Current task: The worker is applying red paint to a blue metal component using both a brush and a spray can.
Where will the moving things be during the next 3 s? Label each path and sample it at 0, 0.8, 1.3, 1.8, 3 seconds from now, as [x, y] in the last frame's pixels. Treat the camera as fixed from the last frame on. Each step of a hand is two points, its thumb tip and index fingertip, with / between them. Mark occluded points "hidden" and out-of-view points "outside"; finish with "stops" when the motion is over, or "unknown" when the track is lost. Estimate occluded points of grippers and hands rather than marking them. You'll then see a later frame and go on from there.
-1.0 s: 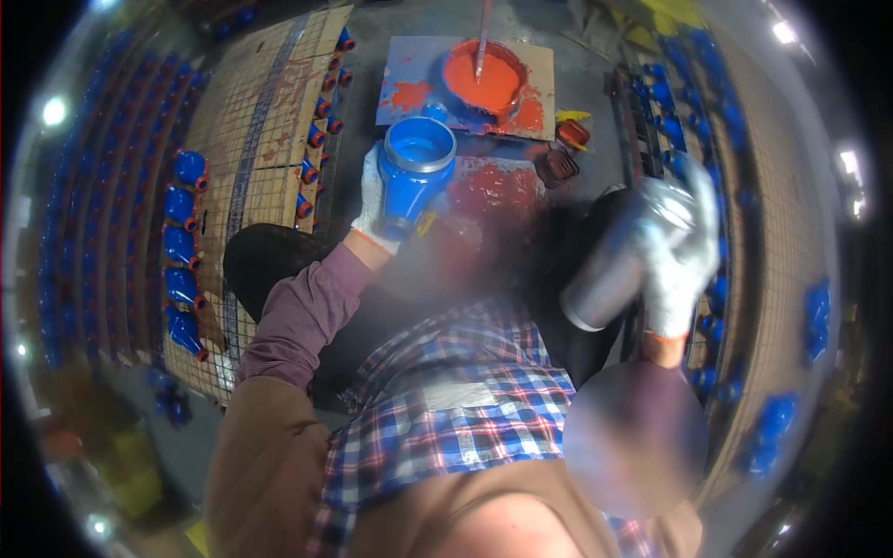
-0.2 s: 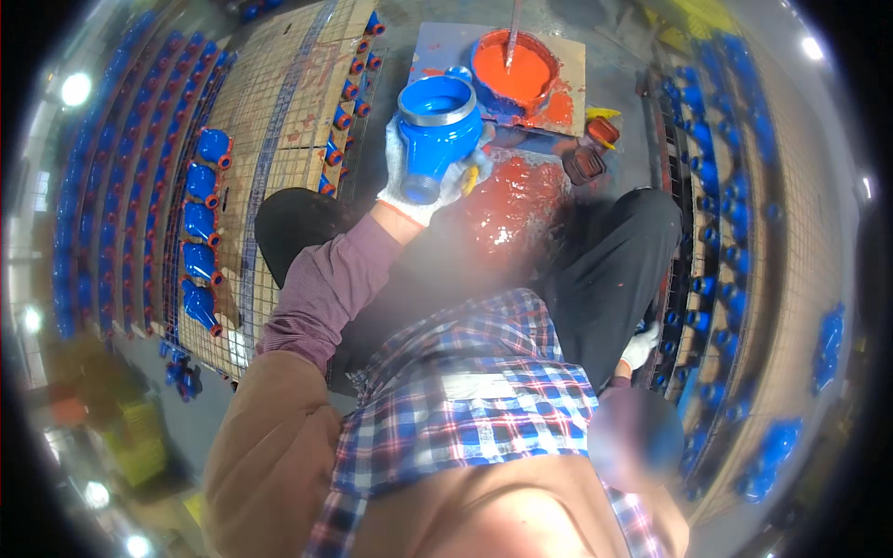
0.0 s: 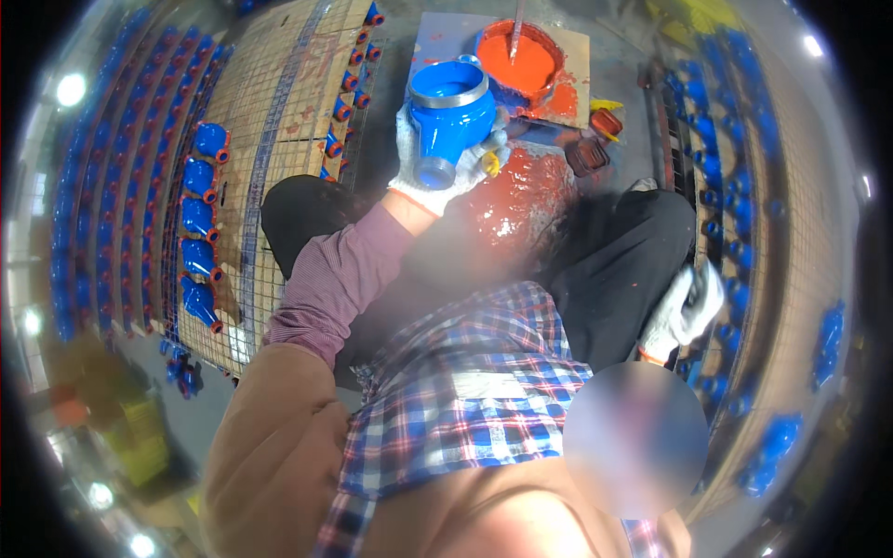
blue metal valve body: [449, 120] [446, 146] [438, 164] [505, 184] [486, 138]
yellow-handled paintbrush: [491, 162] [601, 102] [566, 79] [597, 121] [576, 173]
left hand: [418, 95]/[489, 96] [395, 111]/[457, 123] [388, 136]/[430, 137] [489, 204]/[513, 148] [470, 108]/[486, 113]
right hand: [680, 274]/[695, 265] [597, 104]/[601, 98] [556, 78]/[566, 79] [614, 110]/[597, 117] [566, 194]/[572, 167]

